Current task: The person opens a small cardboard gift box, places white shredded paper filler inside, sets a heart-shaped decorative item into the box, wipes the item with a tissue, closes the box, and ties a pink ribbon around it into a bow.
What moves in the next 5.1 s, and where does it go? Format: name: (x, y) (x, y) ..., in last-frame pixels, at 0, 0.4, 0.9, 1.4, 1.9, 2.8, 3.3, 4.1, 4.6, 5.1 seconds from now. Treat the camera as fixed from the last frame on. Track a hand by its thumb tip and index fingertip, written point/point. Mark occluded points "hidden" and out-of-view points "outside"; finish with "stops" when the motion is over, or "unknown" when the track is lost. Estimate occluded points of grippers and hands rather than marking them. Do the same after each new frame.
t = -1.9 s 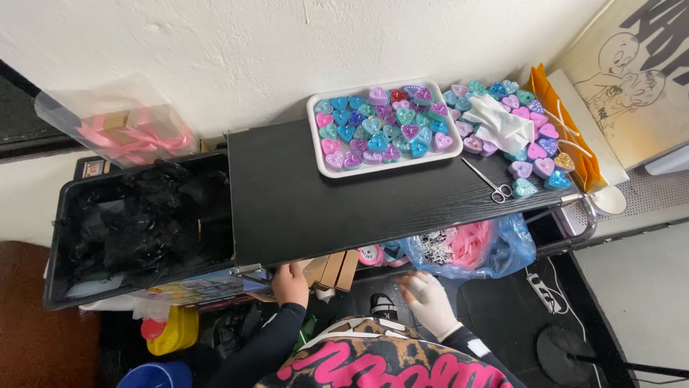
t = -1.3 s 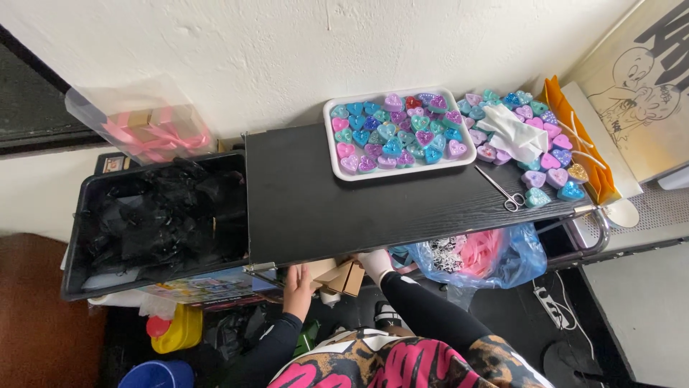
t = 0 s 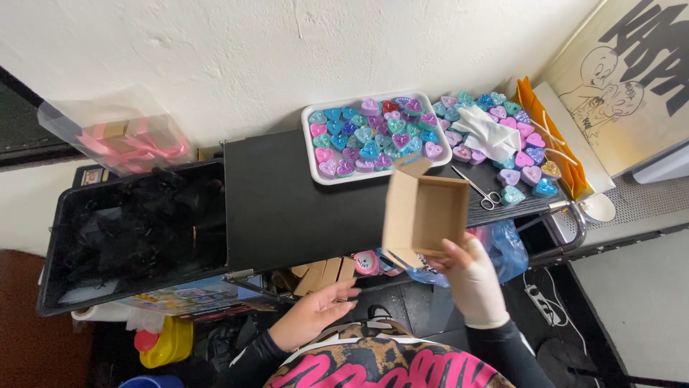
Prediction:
small cardboard gift box: (426, 216) (353, 229) (352, 236) (330, 206) (344, 195) stops
bunch of white and black shredded paper: hidden hidden hidden hidden hidden (445, 246) (451, 252) (498, 252) (524, 248) (472, 237)
left hand: (345, 305)/(353, 280) (353, 267)/(351, 245) (326, 209)/(326, 211) (306, 212)/(281, 197) (339, 264)/(341, 257) (438, 245)/(444, 242) (424, 240)/(426, 242) (420, 238)/(433, 238) (451, 242)/(450, 240) (473, 230)/(480, 211)
right hand: (448, 242)/(443, 226) (382, 255)/(382, 237) (438, 286)/(429, 284) (422, 256)/(423, 242) (436, 238)/(438, 233) (457, 249)/(460, 227) (484, 234)/(473, 233) (500, 229)/(488, 226) (528, 240)/(525, 232) (472, 252)/(475, 228)

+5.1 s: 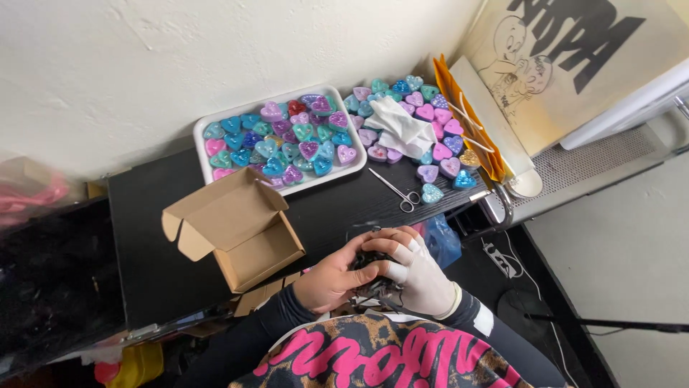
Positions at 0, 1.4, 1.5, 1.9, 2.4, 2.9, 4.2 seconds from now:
bunch of white and black shredded paper: (374, 272) (288, 277) (278, 288) (308, 278) hidden hidden (303, 244)
left hand: (372, 266)/(384, 234) (249, 257)/(281, 208) (242, 241)/(277, 200) (288, 254)/(317, 232) (314, 258)/(335, 250) (298, 277)/(289, 215) (296, 260)/(291, 236)
right hand: (377, 287)/(372, 265) (316, 281)/(279, 252) (300, 322)/(265, 292) (307, 273)/(272, 246) (291, 285)/(258, 255) (280, 322)/(249, 285) (318, 254)/(313, 223)

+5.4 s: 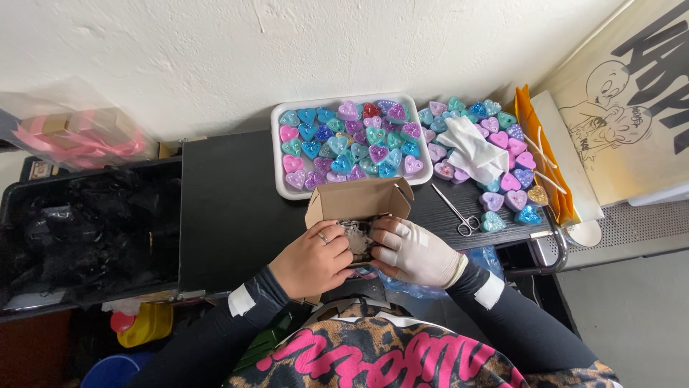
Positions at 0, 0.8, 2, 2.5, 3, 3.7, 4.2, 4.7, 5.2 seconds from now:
small cardboard gift box: (357, 218) (356, 211) (359, 215) (354, 211) (339, 210) (352, 222) (345, 216) (338, 220) (283, 230)
bunch of white and black shredded paper: (357, 239) (350, 232) (365, 240) (344, 235) (326, 235) (351, 235) (347, 236) (255, 235) (255, 235)
left hand: (350, 275)/(347, 260) (353, 278)/(355, 260) (358, 278)/(344, 254) (341, 269)/(338, 257) (341, 270)/(343, 251) (343, 273)/(341, 262) (344, 275)/(340, 263) (341, 274)/(335, 255) (273, 282)/(242, 247)
right hand: (377, 267)/(378, 252) (370, 269)/(361, 247) (376, 270)/(374, 247) (368, 254)/(358, 241) (354, 246)/(346, 236) (366, 274)/(375, 246) (365, 273)/(367, 251) (370, 274)/(379, 247) (394, 215)/(402, 211)

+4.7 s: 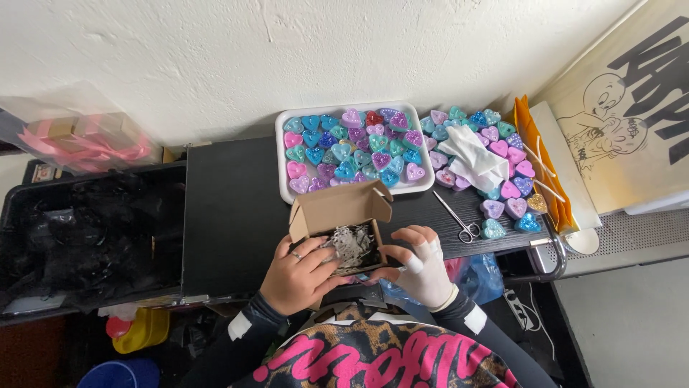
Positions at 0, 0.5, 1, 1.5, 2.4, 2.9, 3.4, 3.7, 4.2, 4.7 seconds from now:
small cardboard gift box: (341, 226) (287, 236) (283, 230) (258, 215) (267, 217) (267, 216) (276, 213) stops
purple heart ornament: (380, 161) (380, 161) (378, 159) (394, 196) (383, 212) (376, 221) stops
blue heart ornament: (346, 170) (346, 170) (346, 170) (346, 170) (340, 170) (372, 172) (407, 221) stops
left hand: (344, 279)/(337, 260) (276, 288)/(246, 252) (285, 279)/(259, 220) (276, 270)/(230, 214) (280, 272)/(233, 217) (281, 272)/(234, 215) (287, 270)/(249, 211) (291, 270)/(246, 216) (381, 276)/(389, 249) (375, 238)/(372, 200)
right hand: (372, 280)/(381, 253) (395, 221)/(403, 218) (368, 169)/(385, 148) (386, 206)/(406, 187) (327, 178)/(346, 158) (351, 174)/(373, 159) (392, 223)/(421, 212) (383, 225)/(415, 211) (391, 232)/(393, 207) (479, 173)/(495, 152)

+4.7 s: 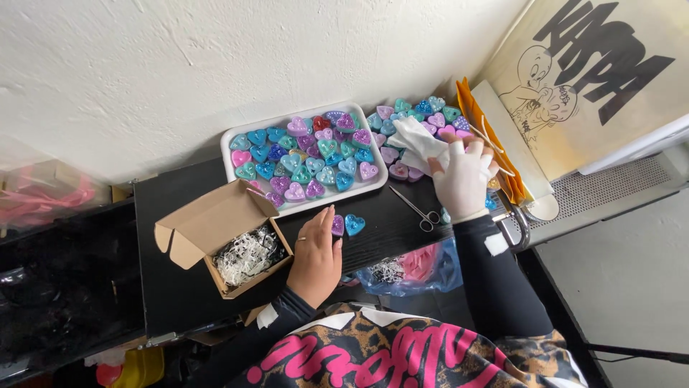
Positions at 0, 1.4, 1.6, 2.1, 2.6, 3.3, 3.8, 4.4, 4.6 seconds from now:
purple heart ornament: (337, 225) (352, 261) (342, 262) (348, 268) (359, 278) (357, 276) (353, 268) (345, 267) (330, 265)
white tissue: (420, 144) (346, 239) (350, 252) (371, 234) (360, 257) (353, 248) (353, 248) (359, 281) (365, 282)
left hand: (340, 243)/(329, 207) (354, 268)/(346, 242) (342, 272)/(338, 244) (354, 281)/(347, 247) (361, 286)/(365, 262) (359, 283)/(365, 258) (367, 283)/(356, 252) (357, 283)/(350, 251) (343, 279)/(336, 249)
right hand: (431, 161)/(441, 139) (374, 254)/(353, 219) (363, 261)/(339, 249) (387, 245)/(368, 227) (372, 268)/(349, 253) (388, 251)/(346, 243) (369, 262)/(354, 243) (361, 266)/(358, 262) (376, 270)/(373, 268)

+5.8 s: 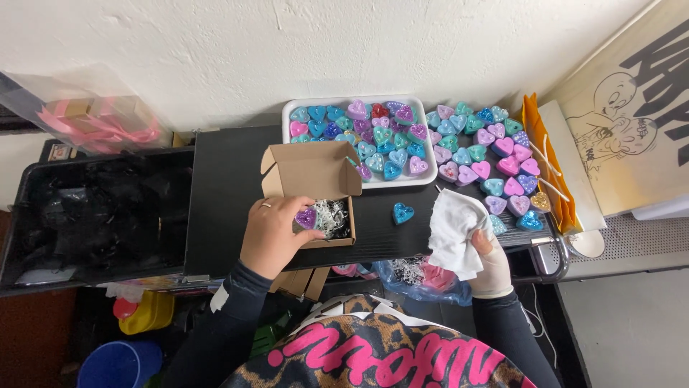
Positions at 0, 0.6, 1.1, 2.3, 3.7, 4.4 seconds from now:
blue heart ornament: (403, 213) (403, 213) (403, 213) (414, 237) (402, 247) (410, 241)
white tissue: (455, 232) (455, 233) (459, 234) (417, 229) (434, 239) (417, 221)
left hand: (324, 235)/(310, 206) (323, 237)/(309, 205) (313, 228)/(308, 209) (415, 254)/(409, 204) (391, 256)/(397, 204) (403, 261)/(394, 212)
right hand: (481, 233)/(461, 203) (479, 234)/(458, 205) (485, 236)/(464, 205) (425, 243)/(415, 220) (461, 246)/(453, 230) (423, 268)/(439, 257)

